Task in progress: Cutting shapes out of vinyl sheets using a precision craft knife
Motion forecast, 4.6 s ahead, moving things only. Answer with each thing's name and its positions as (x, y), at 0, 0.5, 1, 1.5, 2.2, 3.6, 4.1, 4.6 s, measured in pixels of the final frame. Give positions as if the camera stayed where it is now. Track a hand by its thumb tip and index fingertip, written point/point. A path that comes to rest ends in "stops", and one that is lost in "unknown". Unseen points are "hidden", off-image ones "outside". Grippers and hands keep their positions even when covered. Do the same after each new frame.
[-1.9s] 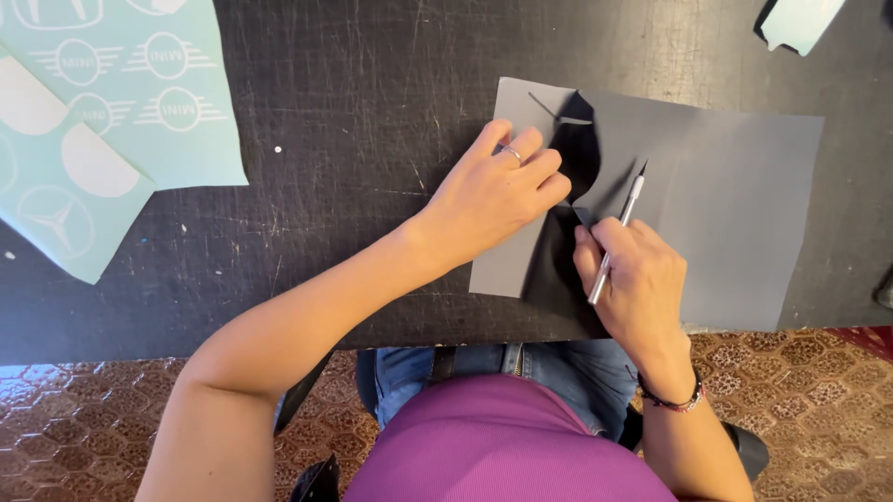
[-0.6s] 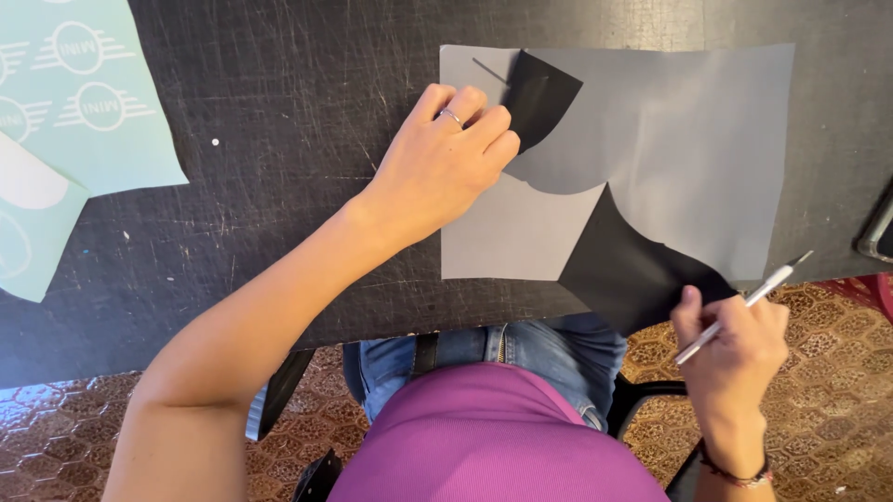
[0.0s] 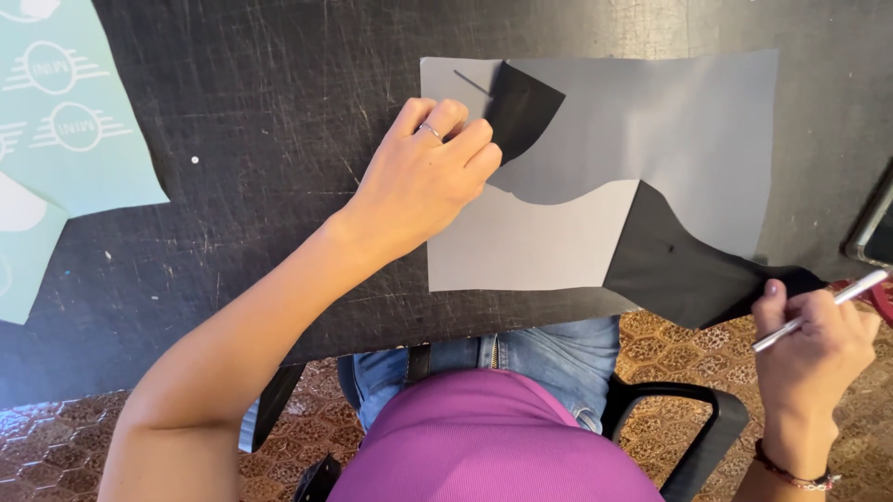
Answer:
silver precision craft knife: (829, 307) (767, 266) (605, 204) (670, 194) (705, 230) (580, 270) (535, 263) (527, 263)
dark gray vinyl sheet: (600, 172) (510, 157) (515, 134) (524, 142) (508, 135) (511, 126) (507, 122) (504, 120)
left hand: (446, 143)/(459, 172) (357, 134)/(355, 166) (469, 282)/(460, 152) (391, 158)/(381, 163) (395, 160)/(355, 185) (373, 142)/(353, 158) (382, 154)/(361, 181) (398, 187)/(375, 205)
right hand: (776, 284)/(789, 317) (718, 256)/(738, 293) (568, 236)/(578, 259) (627, 192)/(624, 166) (698, 233)/(712, 183) (561, 234)/(579, 257) (516, 229)/(535, 251) (512, 231)/(525, 258)

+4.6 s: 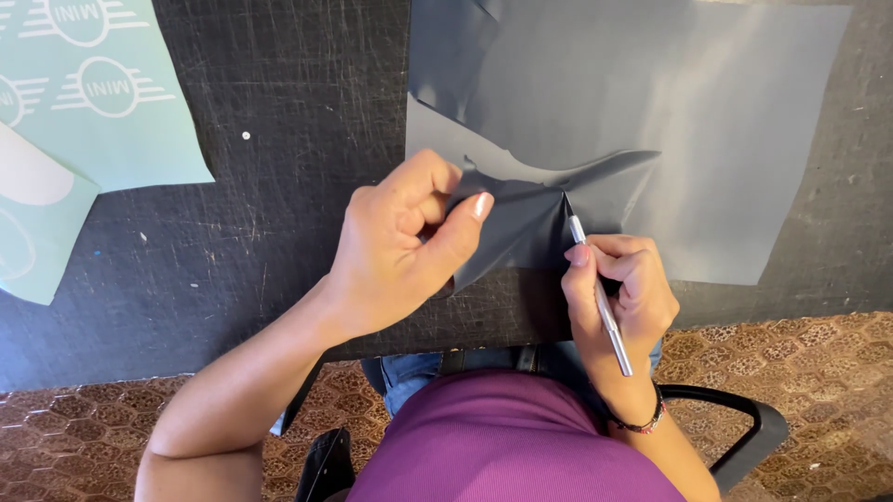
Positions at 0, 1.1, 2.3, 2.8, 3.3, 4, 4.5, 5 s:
silver precision craft knife: (597, 284) (609, 294) (588, 287) (611, 300) (607, 294) (715, 276) (696, 249) (714, 242)
dark gray vinyl sheet: (614, 137) (610, 138) (616, 140) (616, 140) (616, 140) (608, 154) (597, 166) (606, 164)
left hand: (479, 201)/(450, 220) (521, 208)/(523, 173) (555, 170)/(528, 195) (550, 172)/(534, 180) (554, 175)/(537, 185) (456, 255)/(426, 211) (456, 254)/(433, 263) (443, 262)/(422, 177)
right hand: (584, 248)/(595, 278) (580, 248)/(599, 263) (570, 237)/(581, 263) (587, 250)/(599, 268) (588, 246)/(601, 267) (660, 252)/(657, 251) (639, 238)/(640, 242) (681, 225)/(665, 239)

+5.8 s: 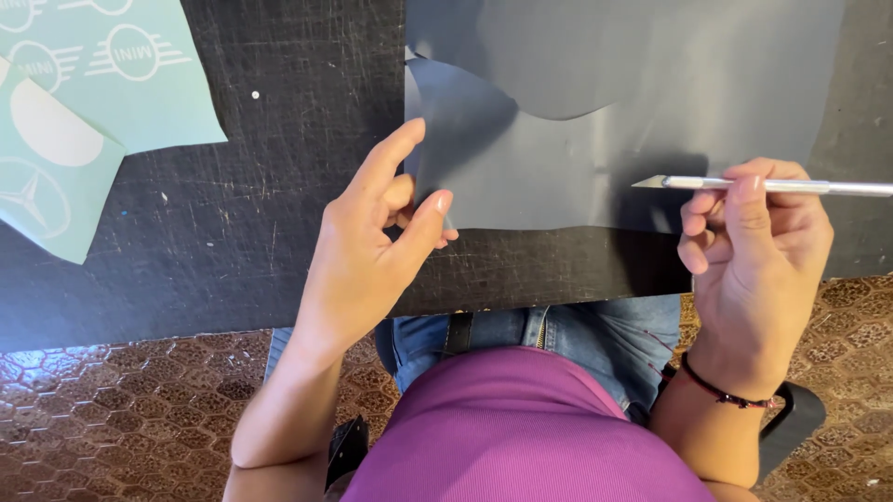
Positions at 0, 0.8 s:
silver precision craft knife: (765, 185) (660, 148)
left hand: (441, 201)/(424, 125) (497, 221)/(448, 260)
right hand: (742, 174)/(727, 183) (619, 165)/(619, 167)

